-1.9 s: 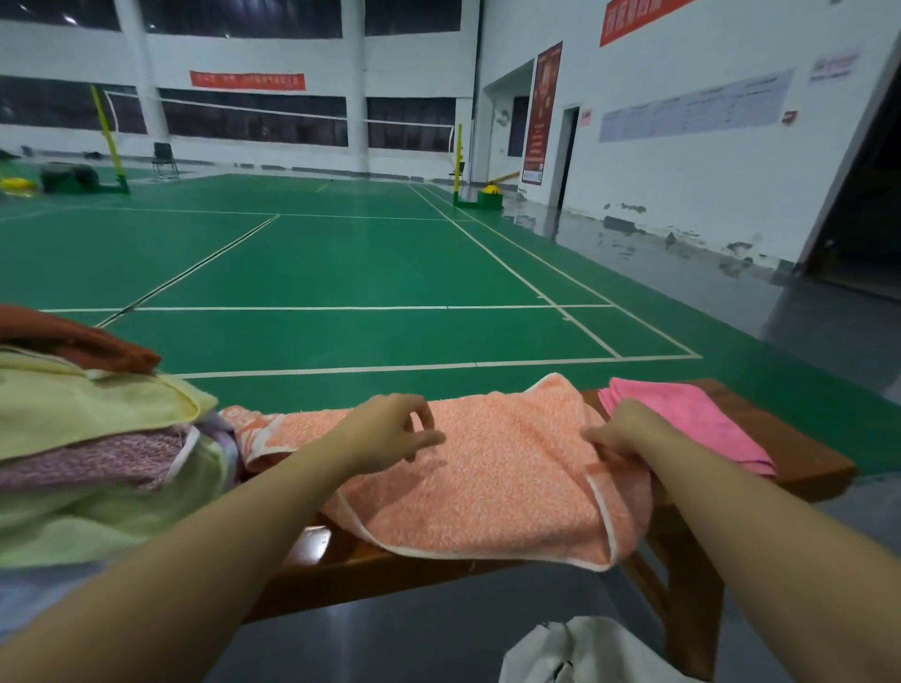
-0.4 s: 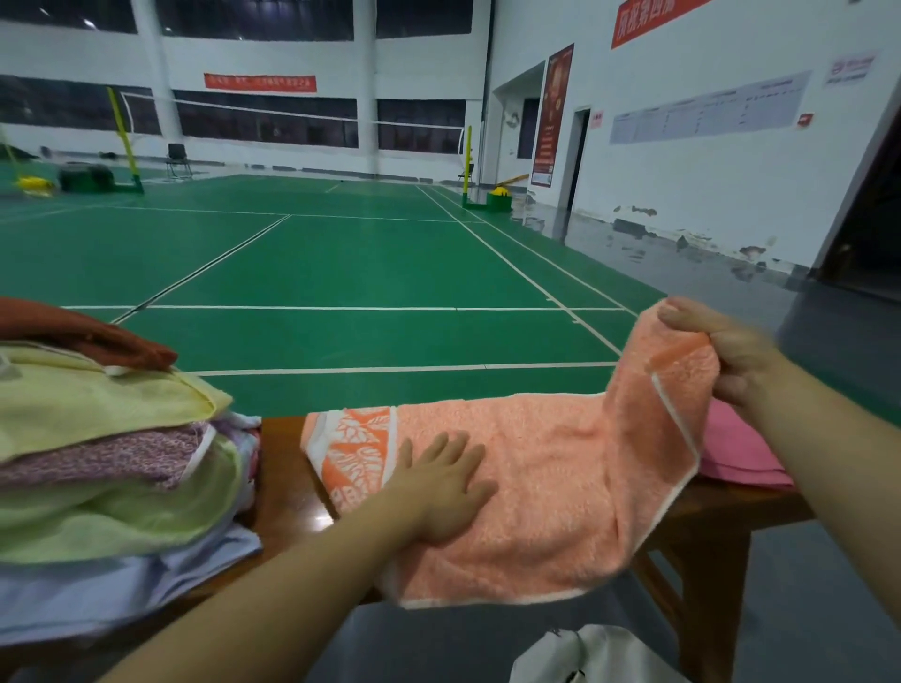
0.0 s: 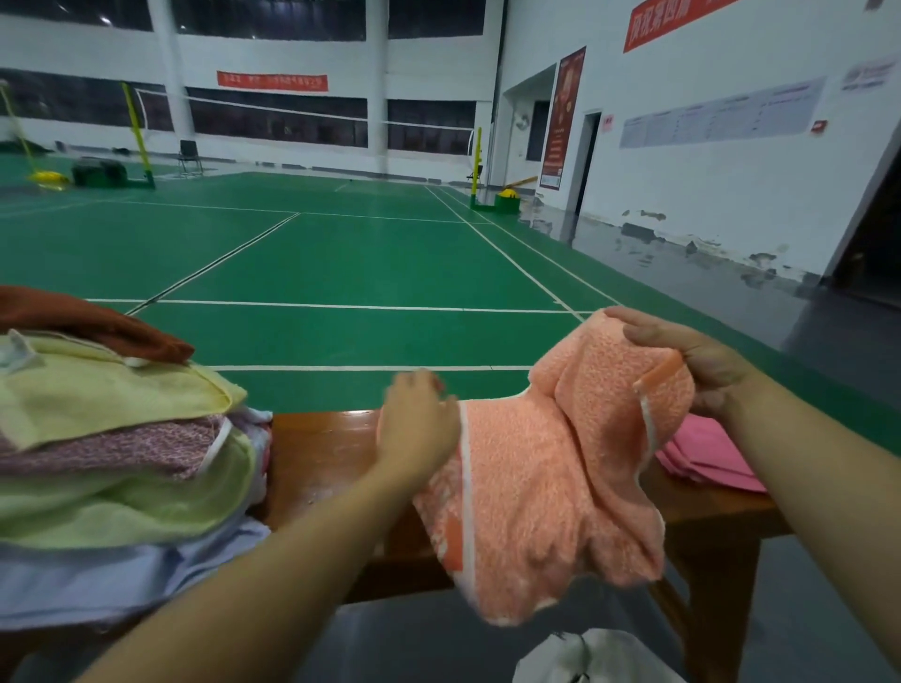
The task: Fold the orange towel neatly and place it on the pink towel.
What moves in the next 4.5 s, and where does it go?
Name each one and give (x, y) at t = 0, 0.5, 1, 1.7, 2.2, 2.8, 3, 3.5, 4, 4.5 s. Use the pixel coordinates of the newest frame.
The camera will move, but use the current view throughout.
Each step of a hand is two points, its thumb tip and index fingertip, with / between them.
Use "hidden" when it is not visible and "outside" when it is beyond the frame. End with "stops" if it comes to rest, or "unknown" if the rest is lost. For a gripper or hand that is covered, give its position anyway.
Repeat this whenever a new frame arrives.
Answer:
orange towel: (549, 472) (538, 488) (509, 497) (527, 486) (446, 500) (433, 489) (426, 491) (434, 499) (431, 474) (421, 477)
left hand: (451, 393)/(434, 385) (436, 419)/(439, 433) (383, 464)/(359, 476) (425, 494)/(389, 431) (348, 406)/(339, 447) (341, 419)/(336, 430) (338, 430)/(335, 447) (389, 467)/(369, 438) (398, 454)/(379, 421) (393, 451)/(373, 418)
right hand: (625, 335)/(597, 318) (583, 352)/(564, 342) (591, 357)/(578, 349) (633, 308)/(615, 296) (418, 367)/(415, 373) (448, 475)/(482, 506) (451, 479)/(486, 499) (556, 558)/(556, 550) (567, 504)/(579, 502) (560, 502)/(572, 491)

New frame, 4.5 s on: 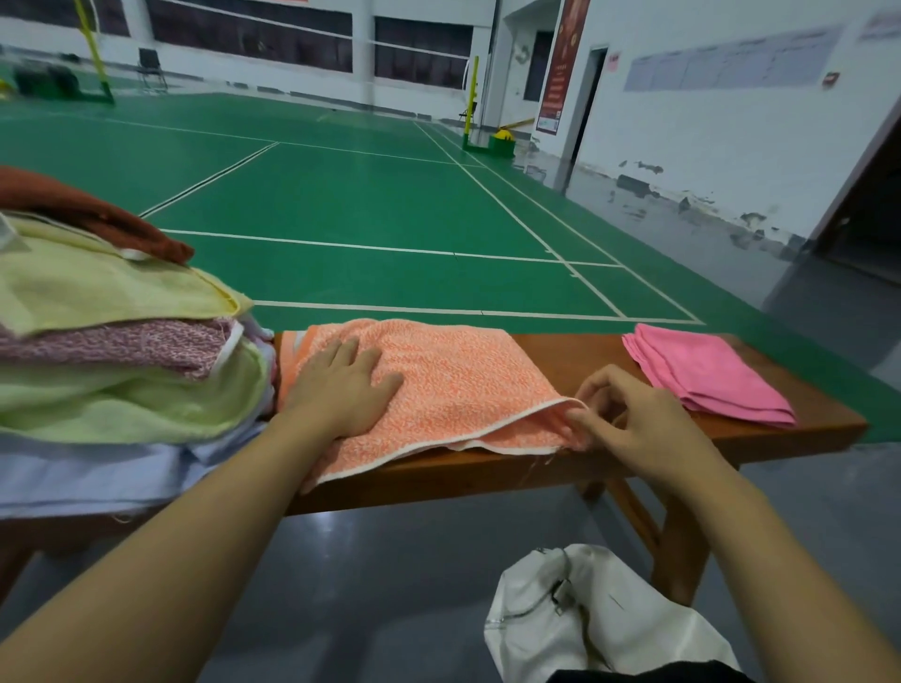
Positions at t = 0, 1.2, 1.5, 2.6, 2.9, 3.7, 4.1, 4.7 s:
orange towel: (429, 394) (455, 413) (474, 424) (448, 427) (457, 425) (439, 420) stops
left hand: (400, 370)/(378, 340) (423, 400)/(422, 362) (448, 386)/(439, 383) (365, 338)/(355, 322) (432, 405)/(405, 371) (357, 382)/(358, 362) (356, 392)/(357, 367) (346, 393)/(344, 375)
right hand: (568, 418)/(580, 407) (534, 391)/(548, 421) (541, 372)/(559, 397) (496, 387)/(492, 364) (505, 397)/(496, 375) (514, 387)/(507, 370) (521, 393)/(513, 370) (529, 375)/(527, 373)

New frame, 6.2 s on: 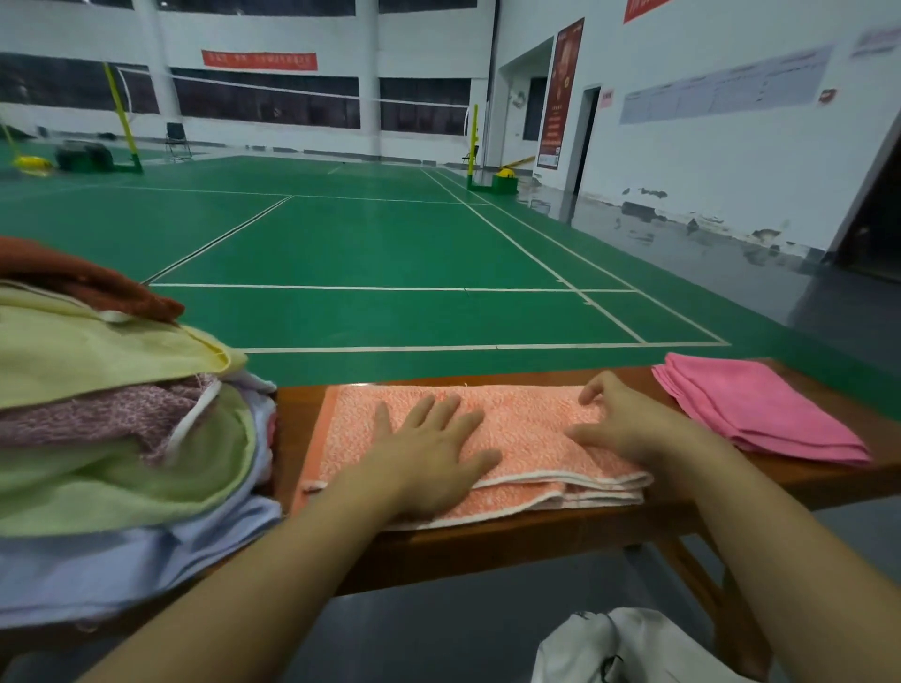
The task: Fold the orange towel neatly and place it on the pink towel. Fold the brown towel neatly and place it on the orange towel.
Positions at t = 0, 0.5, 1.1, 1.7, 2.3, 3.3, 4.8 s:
orange towel: (486, 444) (487, 428) (432, 437) (426, 443) (439, 440) (797, 352) hidden
left hand: (500, 444)/(486, 403) (481, 412)/(470, 375) (345, 358)/(342, 392) (434, 406)/(420, 374) (391, 369)/(353, 365) (717, 351)/(671, 326) outside
right hand: (563, 428)/(580, 402) (579, 408)/(576, 381) (473, 323)/(467, 317) (438, 424)/(442, 391) (483, 389)/(496, 377) (788, 347)/(777, 328) outside/(5, 243)

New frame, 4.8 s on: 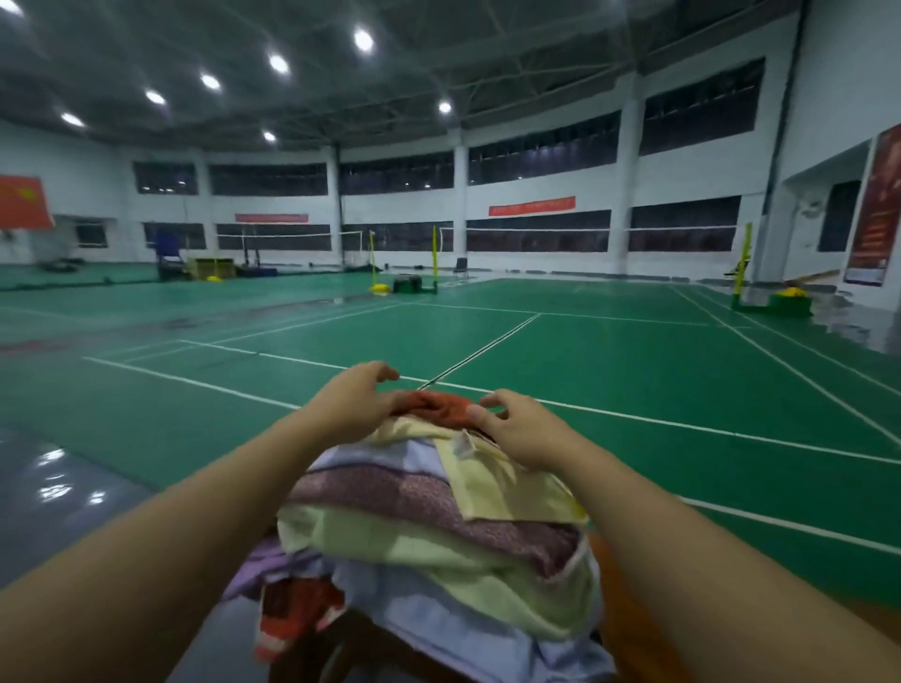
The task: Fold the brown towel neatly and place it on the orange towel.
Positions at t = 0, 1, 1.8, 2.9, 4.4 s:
brown towel: (439, 410) (736, 435) (766, 492) (829, 537) outside
left hand: (407, 397)/(395, 382) (695, 349)/(668, 342) (715, 370)/(720, 391) (662, 365)/(660, 392) (834, 670)/(774, 596)
right hand: (466, 409)/(477, 408) (839, 309)/(855, 339) (840, 356)/(820, 372) outside outside

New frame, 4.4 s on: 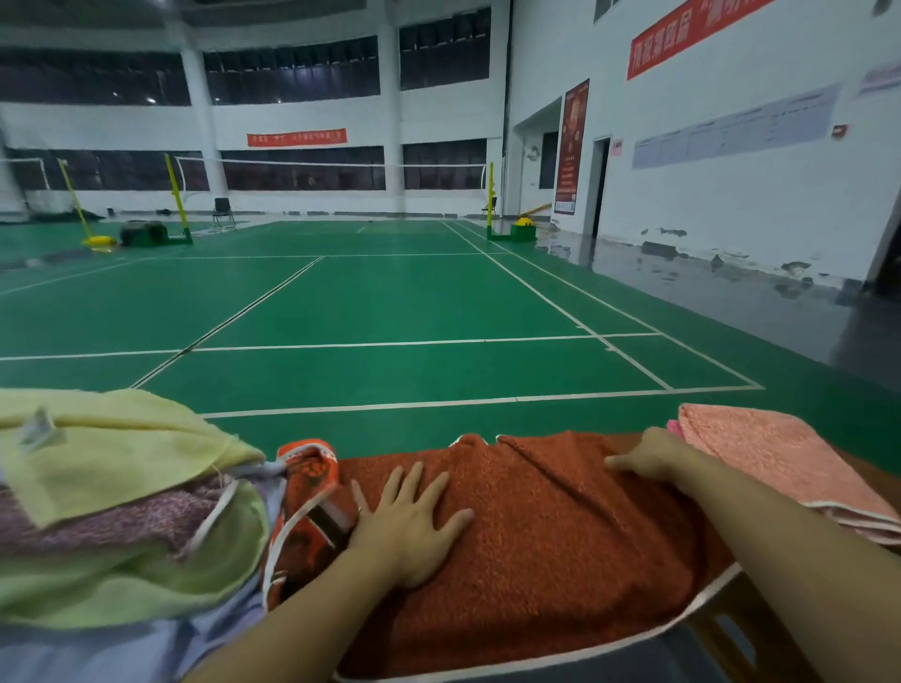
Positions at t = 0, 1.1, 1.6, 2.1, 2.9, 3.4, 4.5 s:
brown towel: (521, 549) (636, 511) (569, 540) (588, 539) (548, 549) (473, 571) (437, 558)
left hand: (471, 507)/(444, 465) (548, 497)/(510, 467) (470, 503)/(446, 475) (556, 528)/(516, 486) (410, 513)/(375, 473) (340, 454)/(341, 496) (336, 437)/(328, 452)

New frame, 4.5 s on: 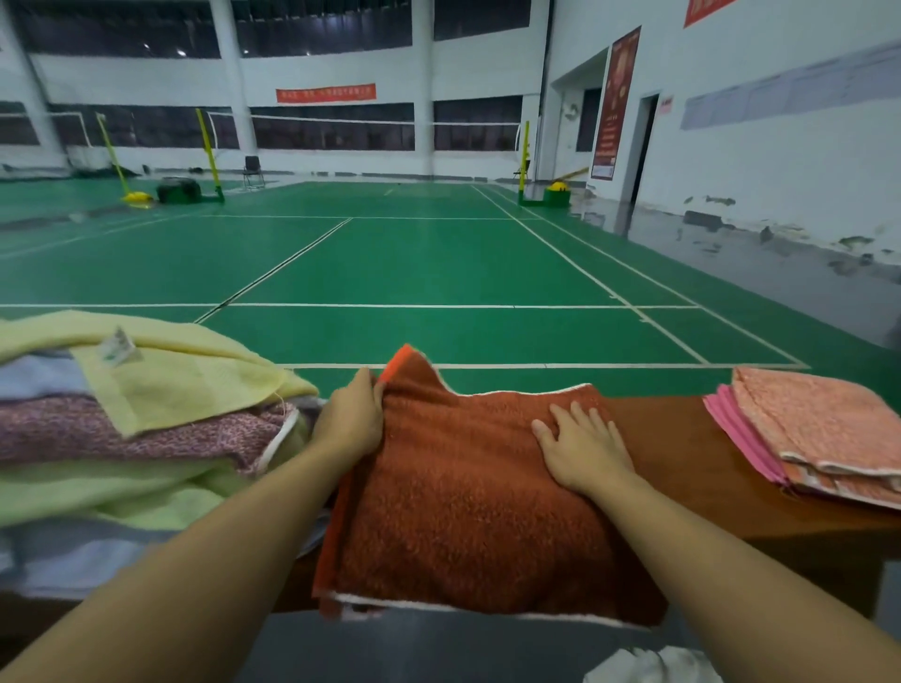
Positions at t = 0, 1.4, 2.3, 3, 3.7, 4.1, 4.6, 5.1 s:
brown towel: (479, 500) (502, 503) (496, 500) (506, 452) (510, 465) (520, 470) (538, 463) (575, 449)
left hand: (383, 379)/(375, 394) (443, 436)/(426, 412) (397, 455)/(407, 446) (395, 395)/(366, 403) (417, 444)/(398, 458) (479, 430)/(457, 411) (524, 477)/(490, 414) (582, 486)/(550, 419)
right hand: (535, 418)/(553, 401) (546, 415)/(546, 421) (584, 454)/(585, 456) (610, 393)/(611, 402) (622, 390)/(640, 447) (589, 417)/(634, 436) (603, 419)/(624, 408) (640, 393)/(626, 376)

